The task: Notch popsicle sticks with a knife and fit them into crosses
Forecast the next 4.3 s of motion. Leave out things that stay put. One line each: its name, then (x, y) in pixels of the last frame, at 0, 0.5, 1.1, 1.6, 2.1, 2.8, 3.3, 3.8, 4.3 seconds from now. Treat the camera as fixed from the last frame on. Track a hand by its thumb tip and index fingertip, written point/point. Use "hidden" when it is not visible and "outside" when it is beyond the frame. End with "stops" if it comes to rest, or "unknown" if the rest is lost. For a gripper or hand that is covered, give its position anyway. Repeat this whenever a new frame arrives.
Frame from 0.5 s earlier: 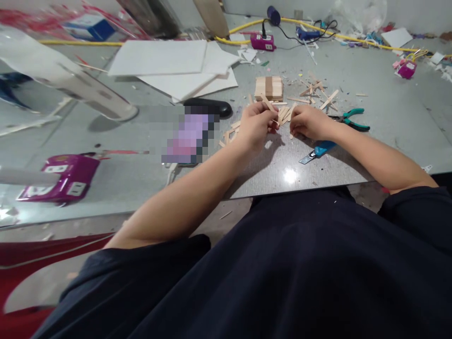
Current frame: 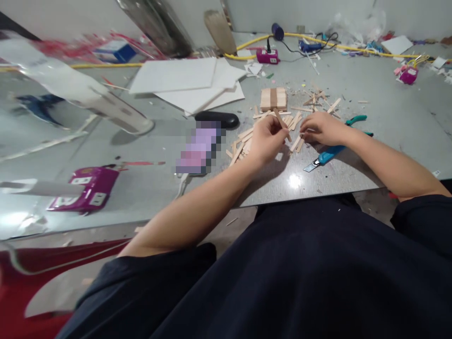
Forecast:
wooden popsicle stick: (280, 121) (286, 127) (288, 128) (293, 134) (294, 148) (274, 134) (278, 150) (295, 165) (295, 158)
wooden popsicle stick: (295, 144) (291, 153) (292, 162) (292, 164) (293, 159) (281, 141) (291, 161) (302, 175) (302, 175)
wooden popsicle stick: (300, 145) (299, 150) (300, 162) (309, 154) (309, 144) (295, 164) (303, 128) (305, 140) (306, 137)
left hand: (286, 133)/(283, 131) (292, 140)/(288, 135) (293, 138)/(289, 135) (295, 146)/(294, 143) (292, 166)/(286, 159) (270, 147)/(264, 150) (285, 166)/(268, 163) (290, 178)/(285, 179) (299, 164)/(293, 170)
right hand: (302, 137)/(298, 138) (300, 146)/(300, 149) (300, 159)/(305, 158) (315, 148)/(318, 148) (317, 140)/(317, 139) (306, 156)/(306, 161) (316, 126)/(311, 129) (319, 147)/(314, 142) unknown

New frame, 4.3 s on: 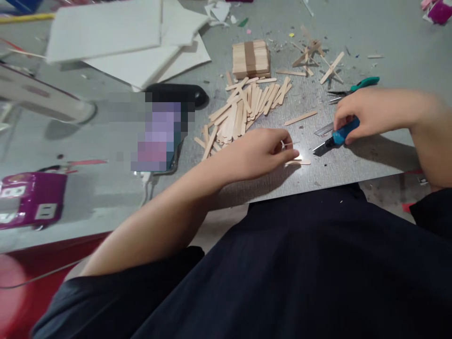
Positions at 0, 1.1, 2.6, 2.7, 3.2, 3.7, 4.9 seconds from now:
pink-handled craft knife: (333, 126) (316, 132) (311, 137) (310, 136) (312, 137) (313, 141) (307, 169)
wooden popsicle stick: (286, 144) (278, 147) (276, 189) (276, 187) (274, 186) (267, 180) (286, 156)
wooden popsicle stick: (298, 163) (297, 161) (282, 155) (281, 156) (285, 155) (291, 159) (300, 160)
left hand: (292, 152)/(285, 159) (287, 154)/(288, 162) (282, 175)/(288, 173) (281, 174)/(287, 172) (280, 166)/(285, 166) (283, 165)/(287, 162) (295, 166)/(294, 173)

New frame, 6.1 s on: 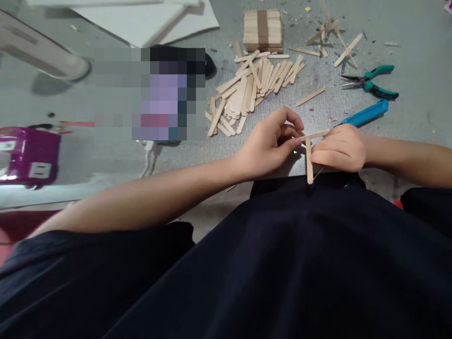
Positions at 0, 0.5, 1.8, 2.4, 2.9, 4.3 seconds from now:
pink-handled craft knife: (322, 169) (327, 125) (325, 131) (321, 143) (317, 144) (315, 145)
wooden popsicle stick: (309, 161) hidden (301, 134) (300, 131) stops
wooden popsicle stick: (314, 136) (299, 149) (310, 147) stops
left hand: (300, 144)/(298, 133) (285, 141)/(298, 138) (304, 146)/(297, 146) (306, 144)/(296, 145) (304, 144)/(293, 144) (294, 144)/(296, 149)
right hand: (321, 164)/(303, 158) (309, 140)/(316, 138) (323, 135)/(332, 133) (322, 148)/(334, 144) (319, 147)/(326, 143) (322, 141)/(327, 145)

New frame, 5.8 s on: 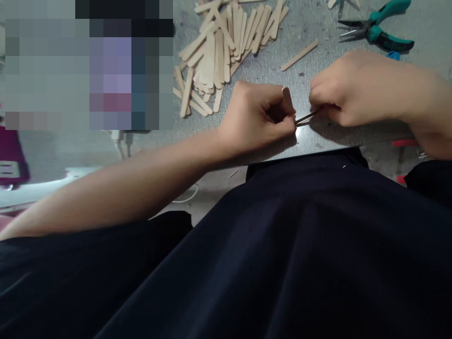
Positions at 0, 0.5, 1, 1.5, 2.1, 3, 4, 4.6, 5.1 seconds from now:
pink-handled craft knife: (314, 114) (316, 118) (312, 142) (313, 130) (313, 115) (313, 120) (309, 120) (307, 120) (308, 125)
wooden popsicle stick: (288, 102) (286, 101) (284, 106) (283, 108) (285, 99) (285, 102) (292, 107) (291, 106) (281, 83)
wooden popsicle stick: (302, 117) (302, 118) (302, 130) (298, 140) (298, 138) (298, 137) (297, 137) (297, 137) (293, 130)
left hand: (288, 116)/(286, 125) (290, 118)/(287, 125) (291, 132)/(291, 131) (292, 129)/(290, 129) (297, 119)/(290, 124) (294, 121)/(291, 124) (291, 121)/(290, 130) (290, 121)/(290, 129) (281, 107)/(292, 88)
right hand: (326, 108)/(329, 114) (319, 116)/(316, 119) (316, 138)/(325, 138) (309, 144)/(310, 145) (318, 111)/(324, 108) (315, 116)/(323, 113) (325, 112)/(324, 121) (325, 113)/(325, 120) (325, 116)/(326, 121)

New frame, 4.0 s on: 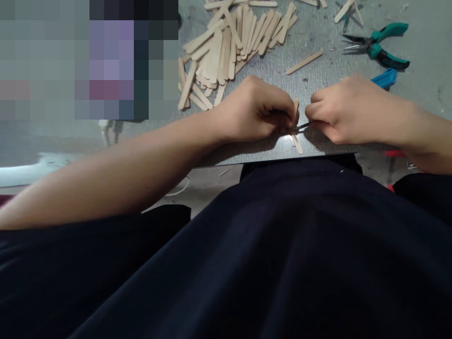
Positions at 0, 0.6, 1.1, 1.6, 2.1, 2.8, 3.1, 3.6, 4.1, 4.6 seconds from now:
pink-handled craft knife: (309, 124) (307, 125) (308, 129) (309, 126) (310, 125) (309, 125) (310, 124) (310, 122) (311, 122) (321, 110)
wooden popsicle stick: (297, 112) (296, 111) (288, 88) (298, 104) stops
wooden popsicle stick: (296, 140) (296, 141) (293, 133) (295, 134) (296, 136) (296, 137) (296, 137) (297, 137) (297, 137) (291, 113)
left hand: (292, 125)/(290, 133) (291, 124)/(290, 132) (283, 110)/(295, 93) (291, 126)/(291, 124) (295, 126)/(290, 132) (290, 129)/(289, 133) (293, 130)/(290, 130) (292, 127)/(291, 130) (295, 125)/(291, 126) (256, 42)/(246, 59)
right hand: (325, 119)/(324, 127) (325, 119)/(324, 126) (325, 122)/(325, 127) (323, 121)/(324, 128) (328, 120)/(328, 126) (328, 116)/(328, 127) (331, 114)/(329, 123) (330, 111)/(330, 122) (330, 111)/(331, 122) (337, 94)/(337, 110)

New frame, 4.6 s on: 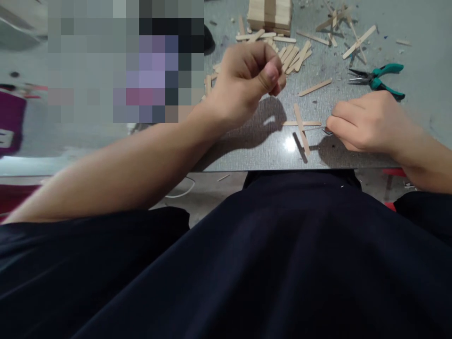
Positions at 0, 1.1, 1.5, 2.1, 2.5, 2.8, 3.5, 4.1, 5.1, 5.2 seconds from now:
pink-handled craft knife: (327, 129) (332, 111) (326, 122) (319, 130) (315, 133) (315, 134) (315, 134) (316, 131) (316, 125) (316, 124)
wooden popsicle stick: (302, 130) (304, 112) (305, 129) (306, 136) (307, 133) (307, 133) (308, 132) (314, 127) (312, 121) (312, 120)
left hand: (282, 76)/(269, 85) (308, 141)/(318, 96) (309, 145)/(320, 113) (308, 145)/(319, 137) (300, 148)/(314, 140) (299, 146)/(314, 140) (309, 144)/(318, 132) (320, 142)/(315, 131) (319, 139)/(315, 124) (318, 139)/(314, 121)
right hand: (342, 117)/(341, 130) (334, 119)/(328, 116) (318, 129)/(328, 131) (319, 131)/(319, 136) (318, 139)/(313, 138) (318, 140)/(315, 140) (319, 136)/(318, 137) (326, 134)/(319, 130) (317, 130)/(321, 139) (317, 129)/(322, 139)

